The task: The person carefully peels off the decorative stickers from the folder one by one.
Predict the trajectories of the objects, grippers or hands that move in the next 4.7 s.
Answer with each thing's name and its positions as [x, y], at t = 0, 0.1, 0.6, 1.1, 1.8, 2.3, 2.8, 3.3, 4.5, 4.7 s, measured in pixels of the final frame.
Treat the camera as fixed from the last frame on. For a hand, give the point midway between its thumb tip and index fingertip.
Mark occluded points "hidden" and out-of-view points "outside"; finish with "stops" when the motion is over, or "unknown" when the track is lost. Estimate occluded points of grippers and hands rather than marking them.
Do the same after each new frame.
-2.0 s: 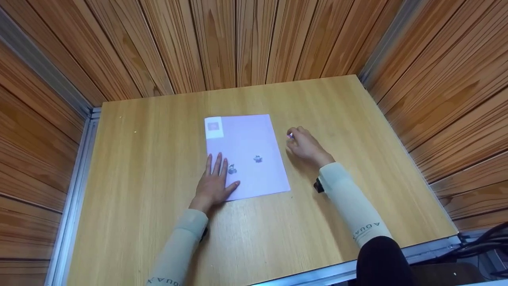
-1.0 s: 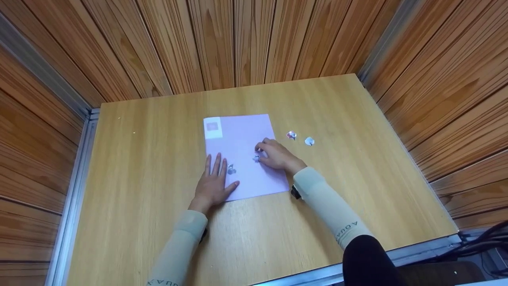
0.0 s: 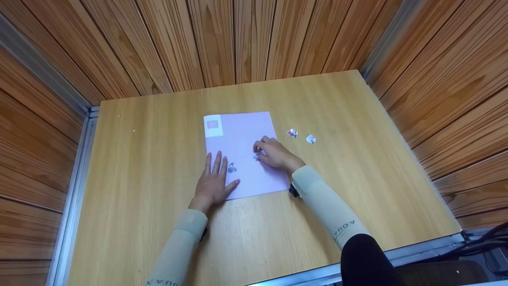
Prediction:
small purple cartoon sticker: [257, 156] [257, 157] [257, 157] [257, 157] [258, 157] [258, 158] [257, 157] [258, 157] [262, 156] [267, 155]
right hand: [259, 155] [259, 155] [259, 155] [258, 155] [259, 155] [260, 155] [260, 155] [261, 155] [265, 153] [271, 152]

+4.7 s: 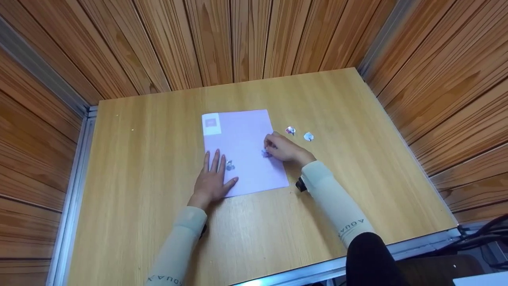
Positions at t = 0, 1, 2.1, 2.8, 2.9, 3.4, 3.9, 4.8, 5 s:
small purple cartoon sticker: [265, 153] [291, 148] [293, 147] hidden hidden hidden [293, 148] stops
right hand: [269, 149] [296, 148] [296, 145] [284, 139] [283, 139] [263, 143] [243, 153] [234, 164] [235, 164]

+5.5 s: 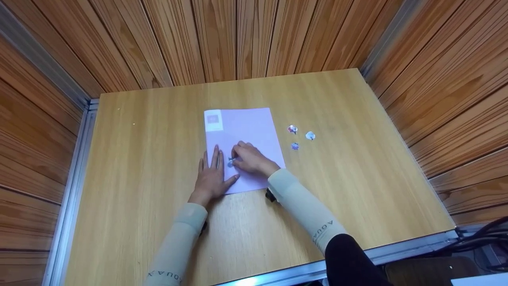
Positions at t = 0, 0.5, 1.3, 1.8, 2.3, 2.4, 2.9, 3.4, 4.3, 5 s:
bluish cherry-shaped sticker: [231, 163] [231, 162] [231, 163] [231, 163] [232, 163] [231, 163] [232, 163] [233, 163] [255, 163] [287, 166]
right hand: [236, 160] [236, 159] [237, 159] [237, 160] [237, 160] [237, 160] [237, 159] [239, 158] [261, 160] [293, 165]

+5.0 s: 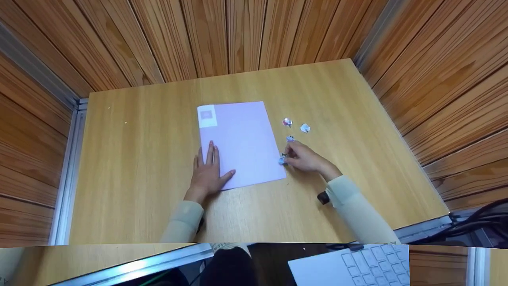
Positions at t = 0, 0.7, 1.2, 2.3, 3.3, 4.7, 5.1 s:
lilac plastic folder: [239, 144] [239, 144] [239, 144] [239, 144] [240, 144] [232, 134] [237, 137]
bluish cherry-shaped sticker: [283, 160] [295, 160] [296, 160] hidden hidden hidden hidden
right hand: [288, 158] [301, 159] [300, 158] [283, 155] stops

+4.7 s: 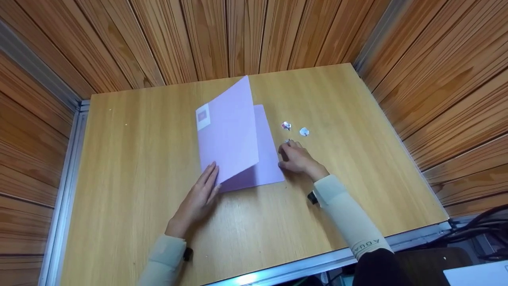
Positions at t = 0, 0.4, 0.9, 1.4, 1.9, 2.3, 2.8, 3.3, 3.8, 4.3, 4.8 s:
lilac plastic folder: [230, 137] [235, 140] [235, 139] [234, 140] [236, 140] [234, 142] [226, 142] [216, 132] [216, 117] [231, 120] [219, 120]
left hand: [223, 176] [229, 177] [230, 175] [225, 171] [217, 169] [209, 166] [206, 162] [197, 158] [208, 160] [227, 167] [239, 169]
right hand: [282, 158] [282, 158] [281, 156] [274, 138] [272, 145] [271, 151] [264, 158] [253, 159] [231, 153] [228, 141] [237, 136]

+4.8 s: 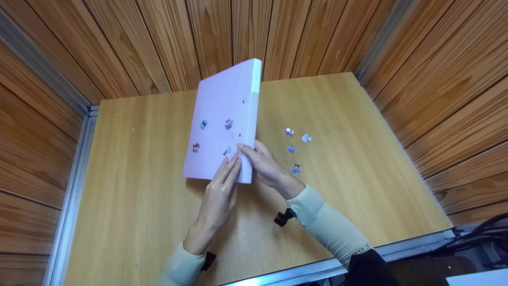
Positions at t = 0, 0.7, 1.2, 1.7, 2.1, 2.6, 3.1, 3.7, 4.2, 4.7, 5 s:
lilac plastic folder: [224, 124] [224, 125] [222, 131] [223, 138] [228, 147] stops
left hand: [243, 172] [191, 159] [193, 167] [196, 168] [204, 171] [207, 174] [233, 184] stops
right hand: [240, 139] [257, 138] [258, 141] [261, 147] [264, 156] [267, 158] [266, 159] [267, 159] [266, 157] [260, 150] [254, 144]

